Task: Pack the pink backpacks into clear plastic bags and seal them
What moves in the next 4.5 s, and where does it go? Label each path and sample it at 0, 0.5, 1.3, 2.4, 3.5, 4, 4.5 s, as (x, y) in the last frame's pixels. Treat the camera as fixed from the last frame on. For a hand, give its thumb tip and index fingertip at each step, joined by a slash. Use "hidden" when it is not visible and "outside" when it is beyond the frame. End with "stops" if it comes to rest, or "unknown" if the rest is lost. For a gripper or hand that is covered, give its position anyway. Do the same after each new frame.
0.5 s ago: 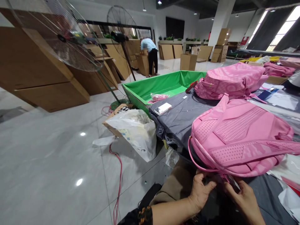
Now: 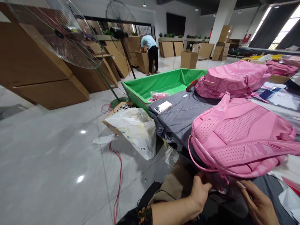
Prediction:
small white wrapping sheet: (223, 184) (220, 180) (223, 183) (221, 181) (226, 200) (228, 199) (227, 192)
left hand: (217, 180)/(212, 173) (217, 171)/(217, 171) (219, 179)/(212, 172) (218, 175)/(220, 174) (222, 181)/(218, 179) (227, 186)/(219, 178) (230, 184)/(224, 175)
right hand: (236, 186)/(231, 182) (223, 183)/(222, 176) (222, 181)/(228, 178) (222, 184)/(221, 181) unknown

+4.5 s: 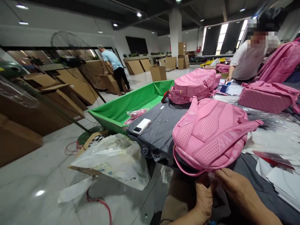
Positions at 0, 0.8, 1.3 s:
left hand: (216, 178)/(212, 170) (216, 178)/(214, 170) (211, 173)/(212, 166)

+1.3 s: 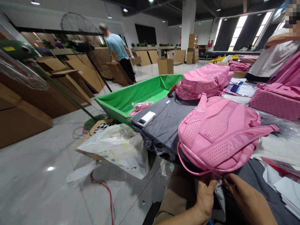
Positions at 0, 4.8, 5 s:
pink backpack with perforated straps: (219, 133) (227, 135) (227, 133)
left hand: (218, 175)/(217, 168) (219, 112)/(220, 106) (237, 121)/(242, 117)
right hand: (228, 181)/(223, 179) (268, 131)/(266, 137) (265, 118)/(271, 126)

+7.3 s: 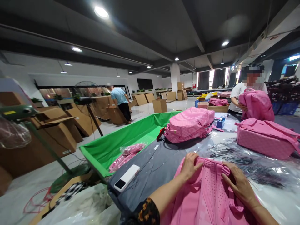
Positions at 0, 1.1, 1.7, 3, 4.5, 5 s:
pink backpack with perforated straps: (206, 197) (212, 218) (210, 202) outside outside (204, 223)
left hand: (204, 162)/(201, 158) (210, 173)/(205, 161) (215, 188)/(207, 166) (208, 179)/(211, 174) outside outside/(216, 202)
right hand: (223, 174)/(222, 164) (215, 173)/(217, 173) (222, 169)/(219, 165) (211, 195)/(209, 183) (215, 197)/(213, 187) (216, 200)/(211, 194)

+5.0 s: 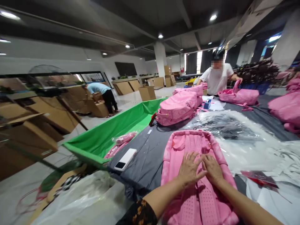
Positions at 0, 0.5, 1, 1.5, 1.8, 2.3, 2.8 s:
pink backpack with perforated straps: (195, 178) (194, 164) stops
left hand: (207, 178)/(203, 162) (202, 183)/(203, 169) (202, 181)/(204, 168) (202, 187)/(202, 168) (204, 185)/(203, 167) (203, 182)/(203, 168) (206, 183)/(203, 164)
right hand: (203, 162)/(199, 159) (222, 142)/(225, 143) (229, 144)/(231, 143) (217, 150)/(214, 149) unknown

